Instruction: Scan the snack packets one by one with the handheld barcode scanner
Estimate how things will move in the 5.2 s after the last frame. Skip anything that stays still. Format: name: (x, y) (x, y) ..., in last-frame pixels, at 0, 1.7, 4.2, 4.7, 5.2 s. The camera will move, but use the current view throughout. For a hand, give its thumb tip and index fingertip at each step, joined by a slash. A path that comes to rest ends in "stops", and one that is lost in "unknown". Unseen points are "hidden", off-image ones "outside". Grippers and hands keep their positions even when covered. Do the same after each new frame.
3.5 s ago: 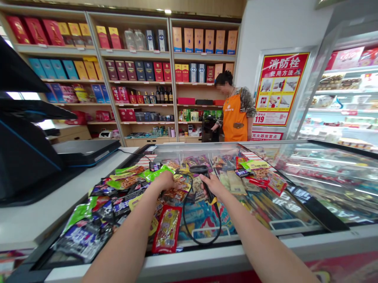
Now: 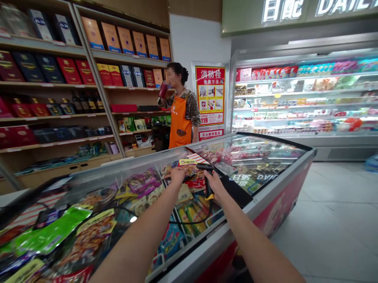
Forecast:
black and yellow handheld barcode scanner: (207, 176) (135, 212) (180, 176) (188, 175) (177, 180)
yellow-topped snack packet: (188, 167) (209, 176) stops
yellow-topped snack packet: (96, 228) hidden (159, 176) (181, 173) (193, 170)
right hand: (203, 169)/(205, 176) (126, 206)/(132, 212) (174, 171)/(178, 178) (182, 170)/(186, 175) (172, 173)/(176, 181)

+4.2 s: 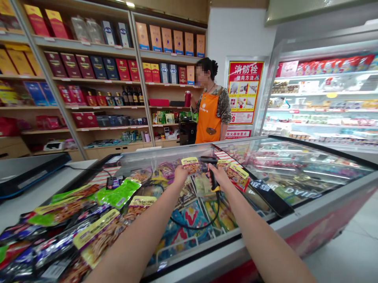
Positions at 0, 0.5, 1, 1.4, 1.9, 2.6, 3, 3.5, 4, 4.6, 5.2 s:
black and yellow handheld barcode scanner: (211, 170) (219, 170) (209, 172) (178, 173) (169, 180) (163, 191) (162, 192) (180, 178) (226, 171) (210, 173) (165, 184)
yellow-topped snack packet: (191, 166) (210, 167) (221, 167) stops
yellow-topped snack packet: (139, 209) (139, 209) (141, 209) (143, 208) (142, 178) (133, 178) (132, 179) (176, 167) (210, 158) (208, 162) (205, 167)
left hand: (194, 169)/(193, 168) (207, 163)/(203, 161) (173, 178)/(166, 178) (145, 219)/(141, 202) (143, 178)/(142, 177) (130, 178)/(132, 178) (130, 179)/(132, 178) unknown
right hand: (207, 164)/(209, 171) (214, 164)/(217, 170) (205, 166)/(208, 173) (173, 168)/(177, 174) (163, 174)/(167, 180) (155, 189)/(162, 192) (154, 189)/(162, 195) (173, 173)/(177, 180) (221, 165)/(224, 173) (205, 167)/(209, 175) (158, 179)/(162, 187)

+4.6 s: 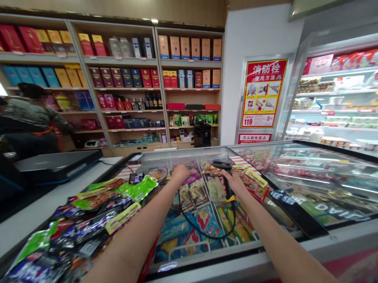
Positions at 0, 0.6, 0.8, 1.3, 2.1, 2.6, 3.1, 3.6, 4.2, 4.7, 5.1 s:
black and yellow handheld barcode scanner: (225, 176) (180, 183) (180, 188) (172, 198) (173, 196) (209, 173) (256, 175) (242, 176) (196, 180) (193, 182) (188, 189)
small green snack packet: (142, 188) (146, 189) (147, 188) (149, 184) (150, 183) (188, 170) (242, 168) (241, 170) (241, 173) stops
left hand: (191, 172)/(187, 167) (149, 191)/(145, 185) (150, 185)/(150, 181) (145, 176)/(147, 176) (146, 177)/(148, 177) (185, 165)/(184, 167) (236, 163)/(233, 162) (196, 169)/(194, 168) (155, 179)/(155, 176) unknown
right hand: (220, 170)/(223, 178) (174, 178)/(177, 186) (174, 183)/(179, 188) (165, 198)/(173, 200) (165, 196)/(172, 199) (206, 167)/(208, 174) (252, 166)/(253, 174) (237, 167)/(240, 176) (191, 174)/(195, 180) (188, 178)/(192, 182) (182, 186)/(188, 189)

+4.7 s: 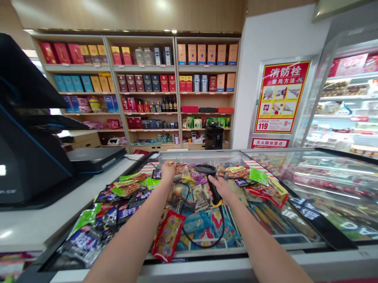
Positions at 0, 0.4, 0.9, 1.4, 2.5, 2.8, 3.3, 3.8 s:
black and yellow handheld barcode scanner: (210, 180) (206, 186) (204, 188) (206, 186) (213, 181) (213, 180) (216, 177) (266, 175)
yellow-topped snack packet: (177, 174) (179, 174) (177, 174) (183, 173) (189, 167) (189, 167) (195, 166) (248, 165)
right hand: (206, 176)/(209, 180) (201, 183)/(205, 186) (199, 186)/(204, 190) (200, 182)/(204, 188) (208, 177)/(213, 182) (208, 177)/(213, 183) (212, 172)/(212, 178) (261, 167)/(263, 175)

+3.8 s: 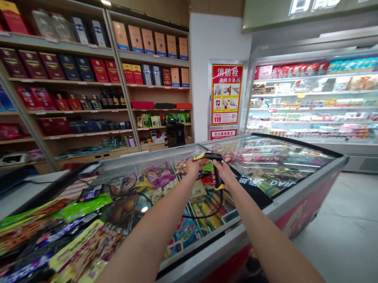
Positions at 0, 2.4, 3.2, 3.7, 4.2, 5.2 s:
black and yellow handheld barcode scanner: (216, 166) (161, 189) (164, 186) (205, 168) (217, 167) (156, 186)
yellow-topped snack packet: (200, 160) (188, 169) (188, 169) hidden hidden hidden
red-edged snack packet: hidden (137, 174) (137, 174) (187, 162) (198, 165) (194, 168)
yellow-topped snack packet: (84, 252) (84, 252) (84, 252) (84, 252) (84, 252) (122, 220)
left hand: (200, 161)/(198, 160) (141, 178)/(139, 179) (143, 177)/(141, 179) (189, 163)/(183, 165) (198, 161)/(194, 165) (116, 233)/(111, 219)
right hand: (211, 159)/(213, 167) (154, 188)/(162, 189) (156, 185)/(164, 187) (201, 163)/(204, 171) (212, 162)/(216, 169) (149, 181)/(154, 188)

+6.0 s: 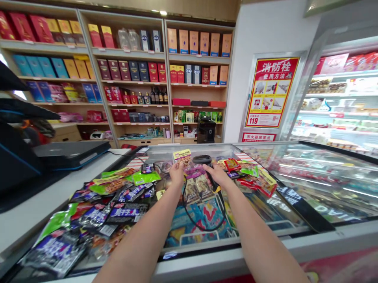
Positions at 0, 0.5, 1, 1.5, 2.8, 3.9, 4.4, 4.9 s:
black and yellow handheld barcode scanner: (207, 168) (205, 170) (205, 171) (235, 164) (218, 171) (200, 177) (198, 178) (195, 180)
yellow-topped snack packet: (182, 160) (181, 158) (181, 159) (214, 156) (246, 163) stops
yellow-topped snack packet: (162, 193) (162, 193) (162, 193) (162, 193) (173, 201) (171, 189) (171, 185) (163, 173)
left hand: (184, 161)/(182, 162) (182, 163)/(181, 163) (182, 162)/(181, 164) (214, 155)/(208, 159) (174, 196)/(164, 194) (169, 191)/(164, 188) (167, 182)/(168, 180) (156, 166)/(159, 168)
right hand: (202, 165)/(206, 170) (199, 168)/(205, 173) (198, 168)/(204, 172) (231, 158)/(234, 166) (213, 165)/(217, 173) (193, 174)/(196, 177) (193, 175)/(198, 179) (189, 180)/(194, 182)

